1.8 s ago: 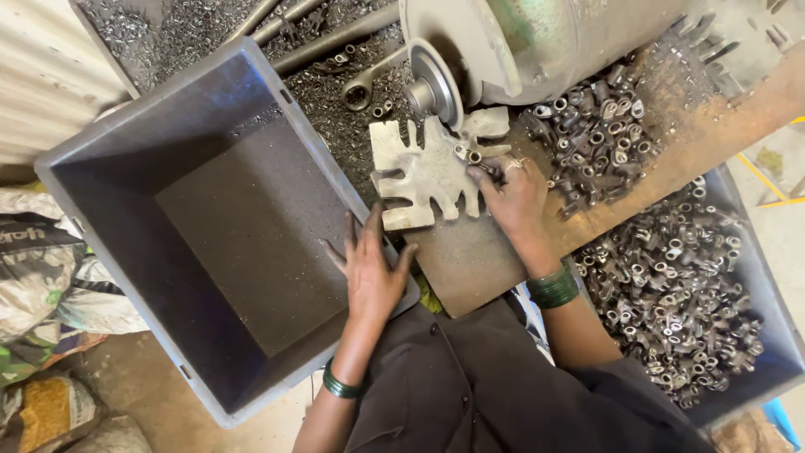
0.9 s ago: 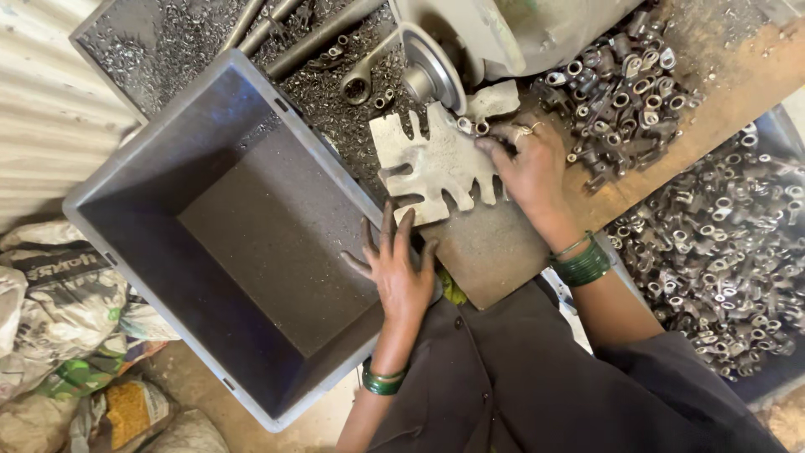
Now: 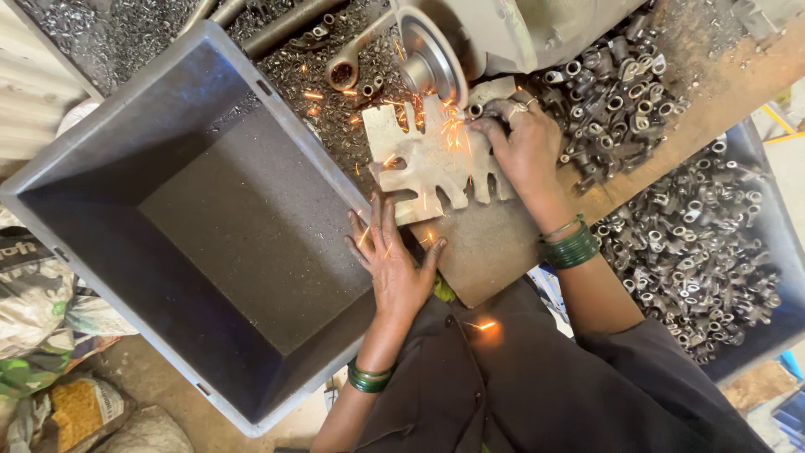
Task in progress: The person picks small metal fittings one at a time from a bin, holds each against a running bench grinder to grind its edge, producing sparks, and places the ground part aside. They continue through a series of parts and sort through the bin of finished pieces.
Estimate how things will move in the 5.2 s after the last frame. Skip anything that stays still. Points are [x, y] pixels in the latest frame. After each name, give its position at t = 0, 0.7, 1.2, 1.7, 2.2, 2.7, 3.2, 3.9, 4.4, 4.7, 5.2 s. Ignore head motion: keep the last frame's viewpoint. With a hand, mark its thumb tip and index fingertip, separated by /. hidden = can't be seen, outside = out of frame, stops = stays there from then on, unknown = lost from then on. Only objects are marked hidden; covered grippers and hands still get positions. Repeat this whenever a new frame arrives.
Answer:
small metal fitting: [469, 112] [472, 140] [461, 124] [455, 136] [459, 131] [471, 139] [720, 218] hidden hidden hidden hidden
small metal fitting: hidden hidden hidden hidden hidden hidden hidden hidden [532, 180] [466, 185] [449, 180]
left hand: [443, 243]/[384, 200] [439, 260]/[382, 215] [438, 255]/[383, 209] [435, 258]/[383, 210] [434, 258]/[384, 211] [435, 259]/[386, 213] [427, 267]/[357, 230] [414, 289]/[352, 250] stops
right hand: [475, 123]/[490, 111] [474, 160]/[488, 162] [468, 140]/[487, 137] [470, 147]/[482, 137] [469, 146]/[481, 141] [474, 159]/[488, 164] [695, 206]/[711, 208] [550, 191]/[568, 175] [526, 192]/[536, 173] [472, 199]/[485, 175] [452, 198]/[464, 177]

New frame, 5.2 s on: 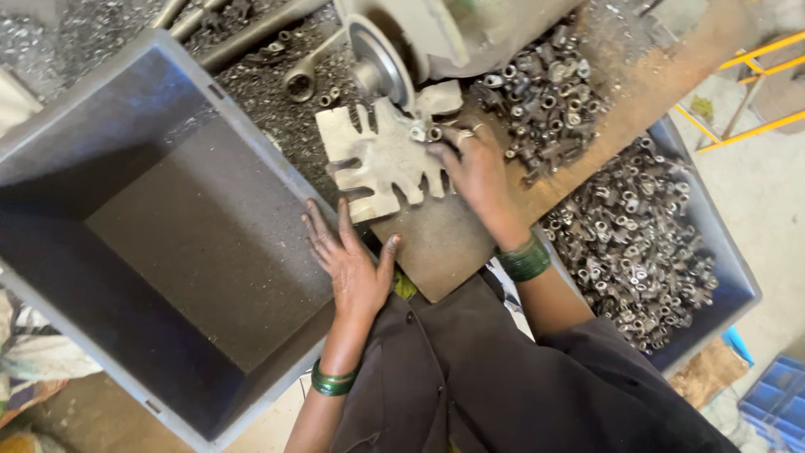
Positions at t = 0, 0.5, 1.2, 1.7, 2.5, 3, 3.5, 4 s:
small metal fitting: [426, 132] [416, 113] [405, 108] [416, 125] [420, 124] [407, 112] [439, 140] [644, 185]
left hand: [400, 238]/[338, 199] [398, 236]/[335, 198] [394, 236]/[335, 195] [395, 240]/[336, 198] [395, 235]/[336, 194] [393, 233]/[335, 194] [395, 248]/[336, 210] [391, 255]/[334, 217]
right hand: [430, 149]/[440, 129] [425, 126]/[435, 112] [414, 118]/[426, 105] [428, 138]/[434, 136] [431, 137]/[439, 138] [416, 127]/[431, 118] [444, 157]/[454, 158] [628, 180]/[640, 178]

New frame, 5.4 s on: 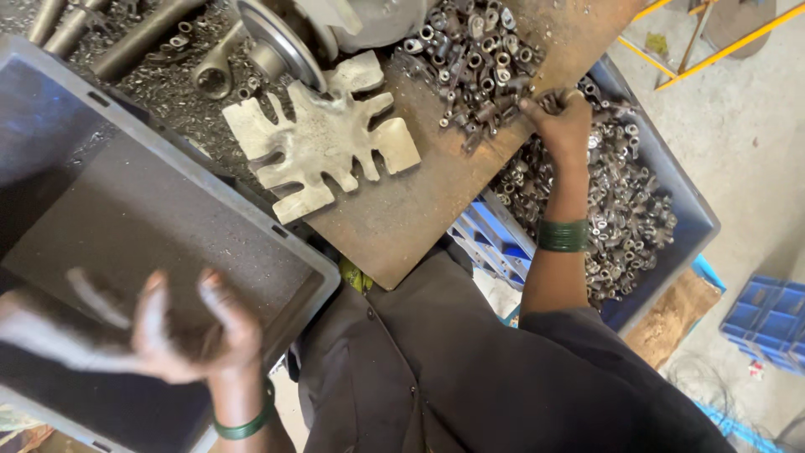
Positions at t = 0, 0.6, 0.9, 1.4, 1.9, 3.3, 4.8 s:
small metal fitting: [548, 103] [570, 92] [582, 77] [554, 101] [619, 25] [618, 40] [340, 75]
left hand: [200, 277]/[155, 282] [380, 237]/[385, 226] [449, 268]/[449, 263] [437, 270]/[447, 262] [436, 262]/[448, 253] [435, 266]/[444, 258] [441, 254]/[445, 249]
right hand: [525, 104]/[542, 104] [546, 94]/[560, 93] [554, 84]/[573, 82] [526, 109]/[547, 102] [594, 36]/[606, 14] [620, 21]/[632, 14] [353, 87]/[358, 72]

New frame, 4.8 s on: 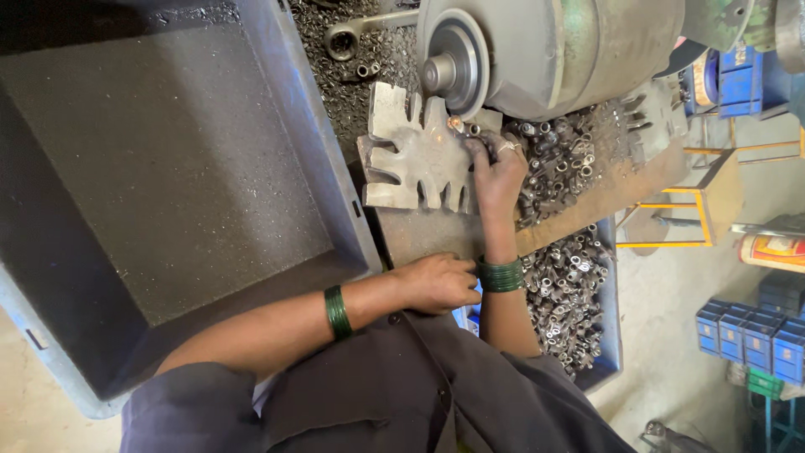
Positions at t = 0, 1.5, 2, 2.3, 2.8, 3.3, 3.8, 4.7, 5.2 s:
small metal fitting: [465, 127] [459, 128] [481, 141] [457, 136] [457, 138] [619, 263] hidden hidden hidden
small metal fitting: hidden hidden hidden hidden hidden hidden [525, 250] [563, 236] [566, 142]
left hand: [457, 303]/[462, 300] [452, 305]/[469, 302] [453, 300]/[466, 298] [455, 302]/[464, 298] [448, 299]/[463, 297] [428, 313]/[447, 312] [410, 322]/[438, 317] [412, 318]/[441, 313] [415, 308]/[443, 305]
right hand: [470, 142]/[480, 134] [461, 145]/[472, 147] [479, 157]/[490, 163] [458, 154]/[472, 152] [458, 154]/[472, 156] [609, 253]/[618, 262] [513, 242]/[524, 241] [585, 231]/[578, 220] [563, 128]/[572, 123]

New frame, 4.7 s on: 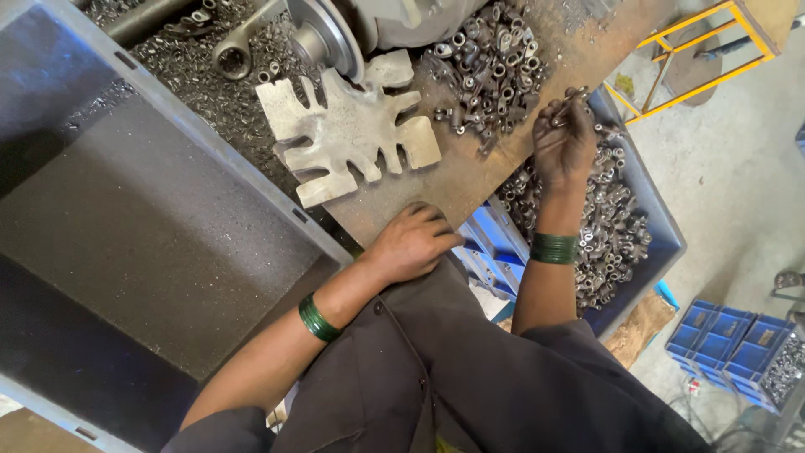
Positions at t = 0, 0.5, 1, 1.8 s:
small metal fitting: [562, 111] [519, 6] [549, 50] [563, 69]
left hand: [436, 258]/[460, 242] [435, 248]/[460, 234] [437, 239]/[458, 226] [433, 250]/[457, 236]
right hand: [583, 93]/[571, 86] outside [569, 46]/[551, 35] [576, 43]/[572, 37]

